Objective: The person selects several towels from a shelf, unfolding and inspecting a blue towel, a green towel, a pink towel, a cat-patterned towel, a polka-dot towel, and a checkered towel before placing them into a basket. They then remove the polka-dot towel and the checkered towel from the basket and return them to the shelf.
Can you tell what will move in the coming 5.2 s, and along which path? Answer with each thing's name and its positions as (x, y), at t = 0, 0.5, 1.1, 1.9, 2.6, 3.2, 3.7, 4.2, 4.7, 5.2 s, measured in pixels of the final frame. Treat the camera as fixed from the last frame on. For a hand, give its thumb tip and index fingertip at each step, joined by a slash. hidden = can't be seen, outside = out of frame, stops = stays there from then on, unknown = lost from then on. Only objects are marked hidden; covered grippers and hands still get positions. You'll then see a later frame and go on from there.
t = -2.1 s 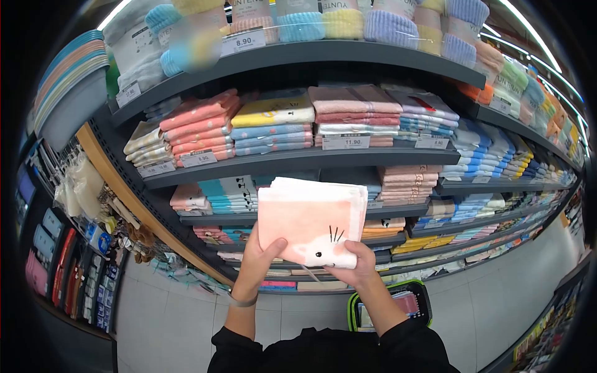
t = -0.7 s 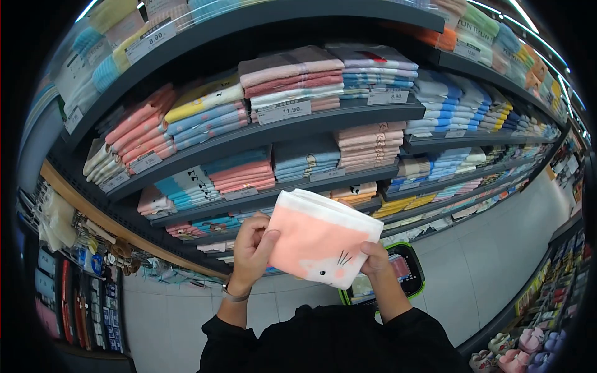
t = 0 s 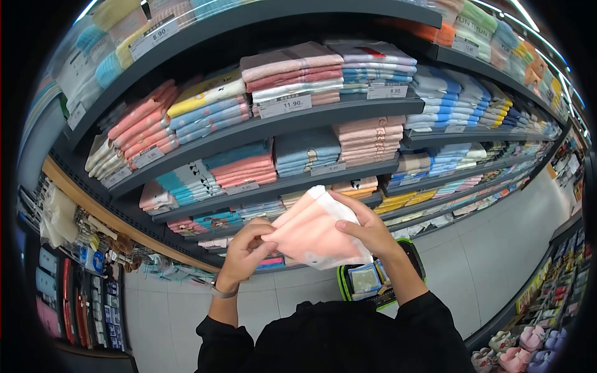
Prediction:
pink cat-patterned towel: (317, 231) (323, 250) (361, 235) (389, 237) (347, 275) (401, 281) (410, 289) (364, 285) (336, 290) (327, 291)
black shopping basket with green rim: (378, 276) (378, 276) (378, 276) (378, 276) (378, 276) (378, 276) (381, 274) (358, 282) (325, 293) (314, 292)
left hand: (277, 247)/(277, 235) (301, 253)/(298, 238) (326, 221)/(328, 218) (379, 270)/(377, 260) (337, 295)/(343, 306) (351, 297)/(352, 305) (352, 291)/(342, 291) (325, 298)/(319, 294) (287, 304)/(281, 299) (315, 290)/(316, 289)
right hand: (338, 225)/(329, 194) (348, 254)/(338, 218) (374, 259)/(362, 242) (405, 247)/(396, 239) (356, 288)/(350, 287) (407, 291)/(407, 286) (416, 296)/(416, 292) (370, 289)/(369, 287) (343, 293)/(342, 291) (334, 293)/(332, 292)

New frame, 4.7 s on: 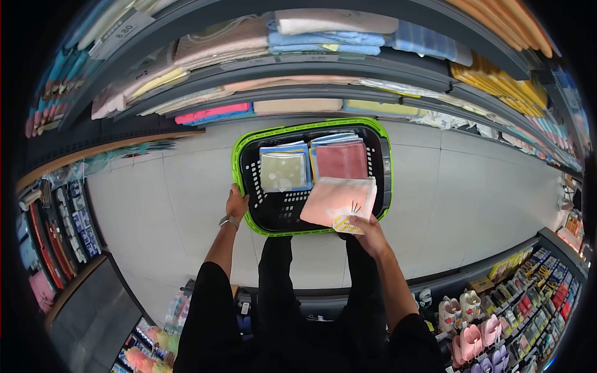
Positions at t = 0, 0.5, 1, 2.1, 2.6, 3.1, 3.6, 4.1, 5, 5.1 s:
pink cat-patterned towel: (340, 202) (318, 198) (317, 165) (283, 252) stops
black shopping basket with green rim: (312, 177) (290, 181) stops
left hand: (246, 194)/(236, 185) (295, 192)/(300, 185) (302, 165)/(297, 162) (171, 247)/(173, 238) unknown
right hand: (352, 218)/(350, 208) (334, 212)/(331, 204) (336, 171)/(338, 171) (342, 271)/(340, 266) (343, 248)/(338, 244) (294, 274)/(305, 265) (290, 282)/(299, 273) (297, 256)/(301, 247) unknown

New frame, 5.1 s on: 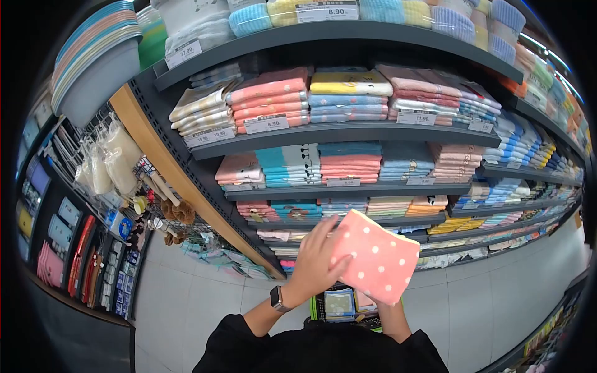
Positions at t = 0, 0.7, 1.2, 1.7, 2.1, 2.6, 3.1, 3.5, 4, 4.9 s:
pink polka-dot towel: (375, 256) (344, 274) (348, 264) (348, 258) (347, 259) (350, 261) (343, 253) (352, 250) stops
left hand: (349, 256)/(343, 226) (321, 260)/(320, 246) (323, 244)/(323, 234) (317, 234)/(322, 225) (315, 235)/(320, 228) (322, 243)/(325, 235) (312, 237)/(315, 228) (324, 254)/(326, 236) (324, 255)/(324, 237) (338, 269)/(337, 249)
right hand: (384, 257)/(362, 252) (369, 277)/(364, 264) (374, 268)/(371, 260) (378, 265)/(376, 254) (385, 254)/(378, 248) (396, 246)/(385, 243) (380, 257)/(377, 242) (378, 261)/(378, 245) (378, 261)/(377, 249) (373, 250)/(368, 239)

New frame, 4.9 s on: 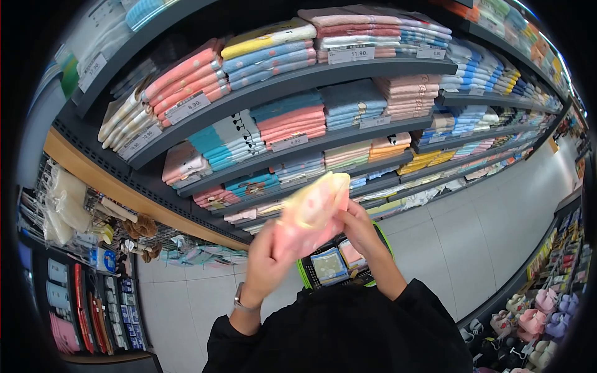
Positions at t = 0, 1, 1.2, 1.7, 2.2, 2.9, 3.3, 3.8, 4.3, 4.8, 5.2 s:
pink polka-dot towel: (312, 217) (346, 227) (347, 228) (346, 234) (298, 208) (306, 222) (288, 228) (269, 268) (297, 261) (314, 296) (333, 260)
left hand: (297, 243)/(289, 220) (349, 286)/(362, 274) (329, 277)/(338, 267) (327, 269)/(332, 250) (278, 232)/(283, 214) (271, 226)/(268, 205) (261, 230)/(261, 220) (249, 265)/(253, 262) (276, 263)/(281, 259) (311, 296)/(309, 293) (328, 265)/(327, 261)
right hand: (334, 209)/(327, 199) (340, 198)/(322, 208) (336, 202)/(322, 210) (335, 212)/(318, 212) (326, 210)/(320, 201) (337, 203)/(329, 202) (314, 213)/(308, 210) (282, 269)/(283, 261) (309, 260)/(308, 253) (385, 284)/(382, 284) (406, 291)/(403, 292)

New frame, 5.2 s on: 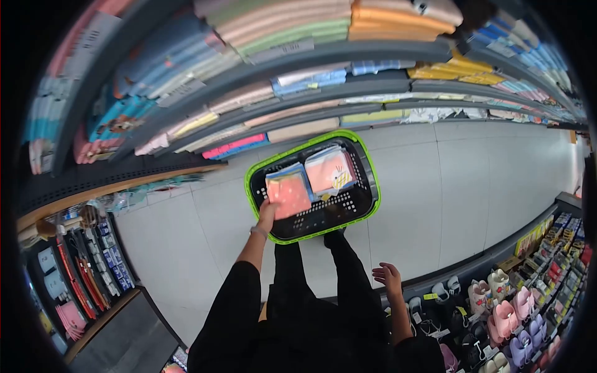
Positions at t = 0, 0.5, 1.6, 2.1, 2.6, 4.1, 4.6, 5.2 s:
beige checkered towel: hidden hidden hidden hidden hidden (110, 311) (134, 311) (175, 312)
left hand: (279, 203)/(279, 195) (268, 197)/(265, 190) unknown
right hand: (385, 266)/(381, 264) (370, 272)/(366, 270) (305, 235)/(304, 229) (300, 226)/(300, 219) (96, 321)/(89, 303) outside/(101, 348) outside/(115, 341) outside/(163, 328)

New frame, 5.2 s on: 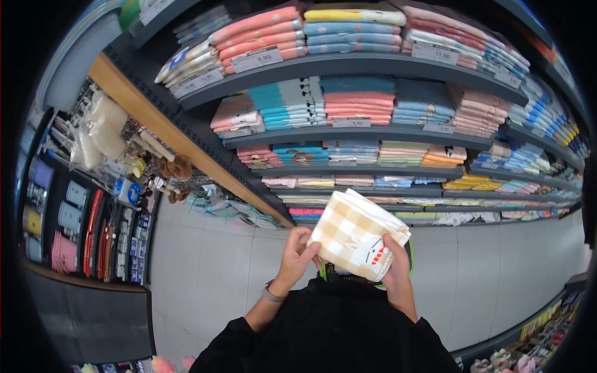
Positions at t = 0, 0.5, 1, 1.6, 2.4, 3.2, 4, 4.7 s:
beige checkered towel: (358, 237) (364, 244) (347, 259) (302, 300) (334, 300) (391, 240) (374, 247) (374, 247)
black shopping basket with green rim: (359, 275) (359, 275) (359, 275) (359, 275) (359, 275) (359, 275) (367, 237) (310, 243)
left hand: (317, 244)/(313, 232) (325, 258)/(319, 250) (306, 274)/(305, 273) (279, 277)/(283, 273) (316, 305)/(323, 299) (386, 242)/(385, 240) (342, 284)/(344, 280) (298, 286)/(300, 282)
right hand: (385, 236)/(377, 224) (391, 239)/(383, 228) (372, 254)/(369, 240) (316, 305)/(314, 294) (349, 292)/(344, 290) (425, 291)/(421, 292) (396, 270)/(405, 263) (353, 273)/(361, 269)

